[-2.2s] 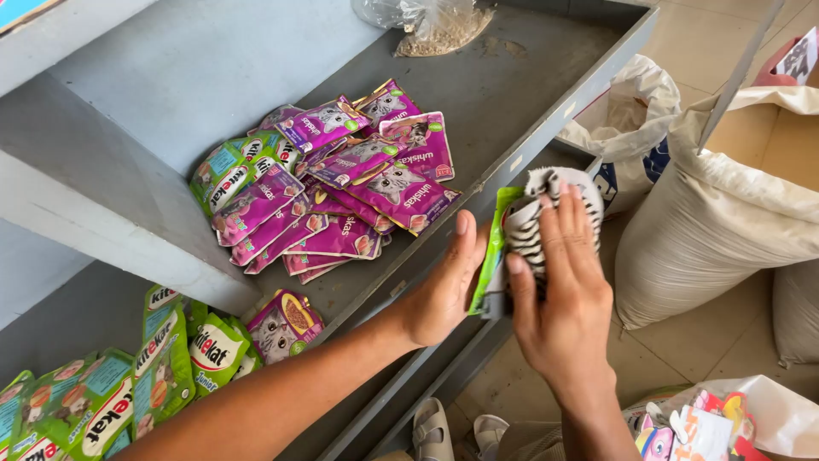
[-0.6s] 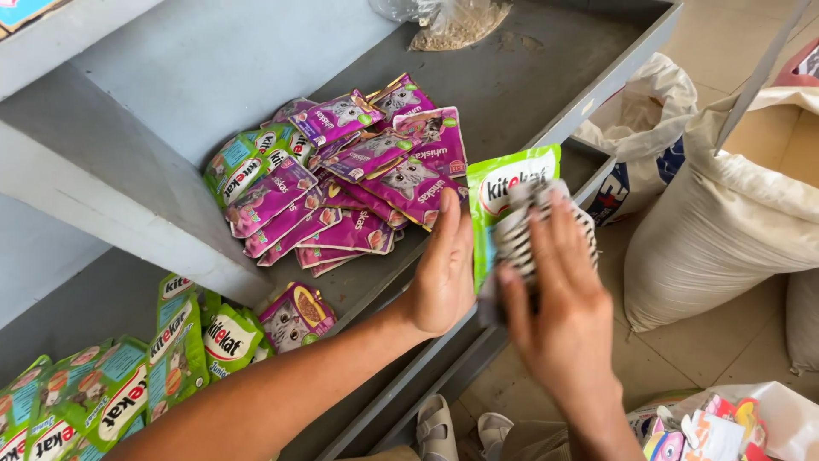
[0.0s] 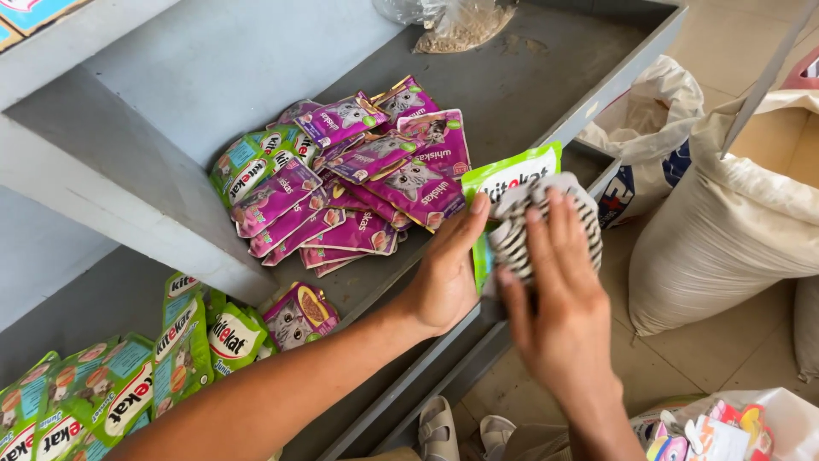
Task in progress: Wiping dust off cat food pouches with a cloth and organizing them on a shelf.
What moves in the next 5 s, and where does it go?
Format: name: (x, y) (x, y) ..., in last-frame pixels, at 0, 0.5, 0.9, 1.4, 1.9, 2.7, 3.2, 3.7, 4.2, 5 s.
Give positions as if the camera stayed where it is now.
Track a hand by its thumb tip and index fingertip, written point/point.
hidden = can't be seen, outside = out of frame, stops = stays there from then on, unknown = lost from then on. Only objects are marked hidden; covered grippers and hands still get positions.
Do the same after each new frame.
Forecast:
black-and-white striped cloth: (543, 237) (516, 243) (538, 239) (508, 259) (521, 269) (542, 259) (518, 268) (521, 264) (528, 261) (507, 276)
green Kitekat Junior pouch: (509, 209) (499, 197) (505, 206) (487, 193) (496, 201) (481, 196) (485, 196) (485, 195) (478, 191) (494, 194)
left hand: (472, 203)/(514, 192) (458, 195)/(514, 188) (475, 200)/(518, 193) (458, 184)/(528, 168) (462, 185)/(536, 177) (430, 171)/(508, 150) (431, 174)/(510, 152) (437, 175)/(517, 154) (435, 174)/(512, 156) (443, 171)/(526, 161)
right hand: (506, 270)/(536, 213) (494, 284)/(506, 225) (502, 276)/(525, 217) (484, 313)/(488, 248) (484, 322)/(497, 253) (510, 296)/(544, 236) (496, 310)/(525, 249) (495, 307)/(527, 247) (498, 298)/(523, 237) (477, 322)/(492, 258)

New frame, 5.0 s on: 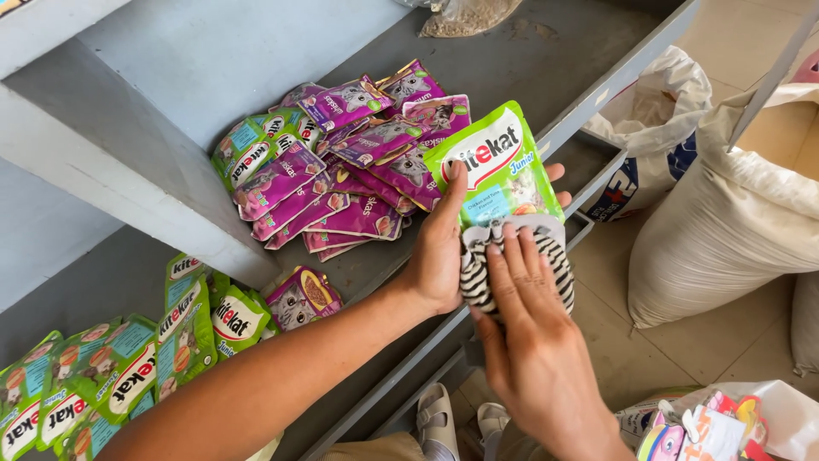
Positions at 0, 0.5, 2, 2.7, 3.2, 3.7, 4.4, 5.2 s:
black-and-white striped cloth: (512, 266) (519, 257) (547, 230) (520, 250) (549, 224) (533, 236) (546, 224) (523, 234)
green Kitekat Junior pouch: (500, 183) (514, 199) (509, 229) (576, 189) (514, 236) stops
left hand: (449, 158)/(533, 150) (457, 171)/(544, 162) (458, 195)/(557, 202) (458, 198)/(548, 209) (470, 196)/(564, 197) (471, 204)/(552, 200) (461, 199)/(556, 193) (463, 194)/(552, 207)
right hand: (480, 311)/(496, 247) (513, 287)/(529, 220) (526, 254)/(557, 199) (479, 295)/(491, 243) (539, 246)/(569, 192) (515, 265)/(544, 206) (538, 250)/(558, 198) (508, 269)/(522, 213)

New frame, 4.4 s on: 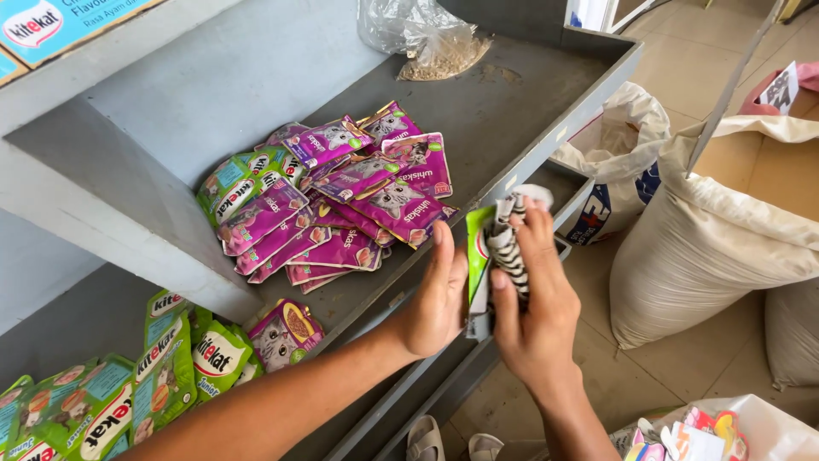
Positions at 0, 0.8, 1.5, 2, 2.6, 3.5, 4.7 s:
black-and-white striped cloth: (509, 246) (489, 256) (501, 247) (490, 261) (574, 275) (497, 252) (495, 260)
green Kitekat Junior pouch: (477, 256) (476, 255) (474, 255) (497, 247) (524, 239) (526, 193) (527, 203)
left hand: (430, 225)/(518, 217) (433, 220)/(516, 229) (435, 222)/(519, 215) (440, 223)/(522, 227) (495, 236)/(506, 192) (436, 238)/(500, 221) (443, 241)/(513, 237)
right hand: (504, 270)/(517, 222) (477, 289)/(486, 237) (498, 268)/(512, 220) (477, 290)/(485, 241) (542, 256)/(536, 245) (472, 292)/(477, 242) (465, 302)/(481, 242)

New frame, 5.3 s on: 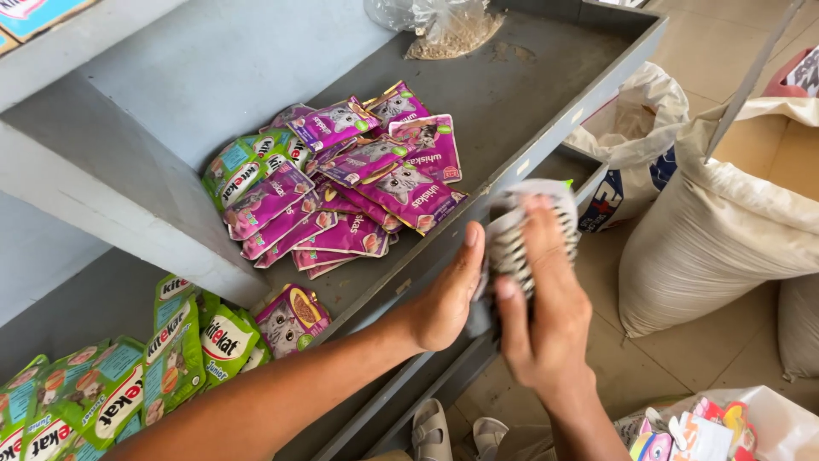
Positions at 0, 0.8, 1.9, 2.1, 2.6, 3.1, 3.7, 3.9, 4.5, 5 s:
black-and-white striped cloth: (521, 243) (502, 258) (505, 270) (520, 238) (521, 242) (528, 248) (533, 248) (539, 240) (583, 290) (521, 238)
green Kitekat Junior pouch: (566, 186) (493, 193) (478, 193) (484, 202) (498, 213) (558, 193) (569, 192) (512, 221) (549, 238) (518, 181)
left hand: (467, 229)/(534, 213) (447, 194)/(508, 191) (427, 184)/(501, 168) (437, 191)/(488, 174) (460, 207)/(512, 193) (449, 211)/(533, 196) (456, 211)/(535, 199) (459, 216)/(542, 200) (515, 223)/(498, 168) (484, 214)/(522, 205)
right hand: (509, 276)/(535, 217) (466, 303)/(474, 245) (469, 309)/(485, 252) (511, 272)/(536, 222) (520, 273)/(547, 219) (495, 295)/(506, 239) (499, 287)/(515, 230) (516, 259)/(562, 199) (554, 264)/(545, 243) (512, 266)/(533, 212)

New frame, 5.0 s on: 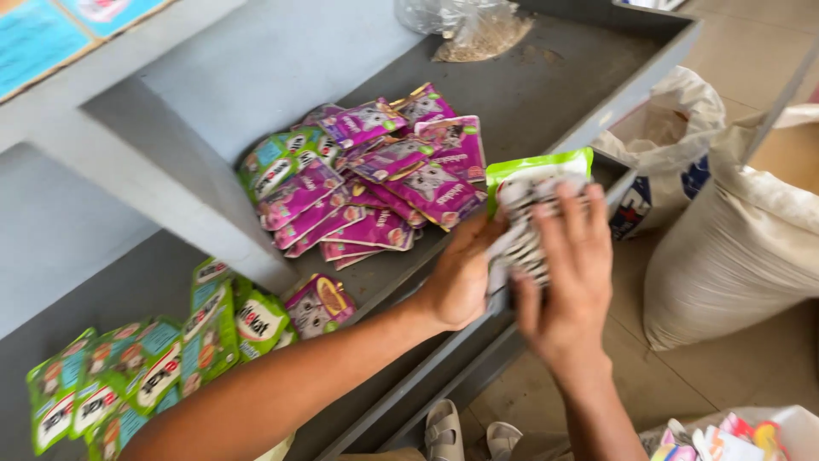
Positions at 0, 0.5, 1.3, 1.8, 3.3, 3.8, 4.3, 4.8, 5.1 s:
black-and-white striped cloth: (531, 233) (586, 268) (455, 343) (397, 350) (397, 348) (395, 350) (389, 351) (401, 365) (398, 357)
green Kitekat Junior pouch: (531, 179) (530, 202) (146, 191) outside outside outside hidden hidden hidden
left hand: (497, 211)/(535, 202) (492, 200)/(534, 200) (163, 174)/(115, 67) outside outside outside/(3, 83) unknown
right hand: (523, 260)/(543, 208) (561, 258)/(564, 257) (439, 339)/(461, 268) (385, 366)/(375, 295) (389, 363)/(376, 300) (386, 363)/(373, 299) (382, 365)/(368, 301) (389, 370)/(382, 317) (385, 360)/(382, 316)

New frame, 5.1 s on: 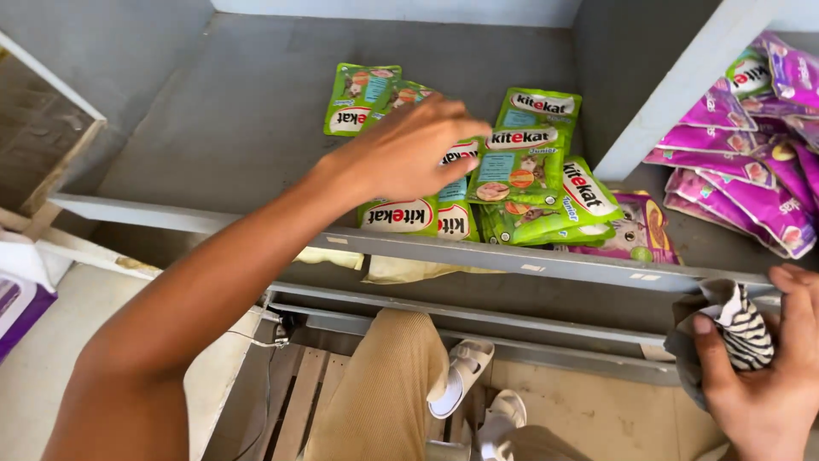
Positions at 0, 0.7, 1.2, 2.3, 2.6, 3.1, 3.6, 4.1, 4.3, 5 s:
black-and-white striped cloth: (729, 333) outside outside outside outside outside outside outside outside outside
green Kitekat Junior pouch: (518, 164) (741, 238) outside outside outside outside outside outside outside outside
left hand: (474, 164)/(484, 136) (732, 265)/(763, 128) outside outside outside outside outside outside outside outside
right hand: (700, 321)/(764, 291) outside outside outside outside outside outside outside outside outside

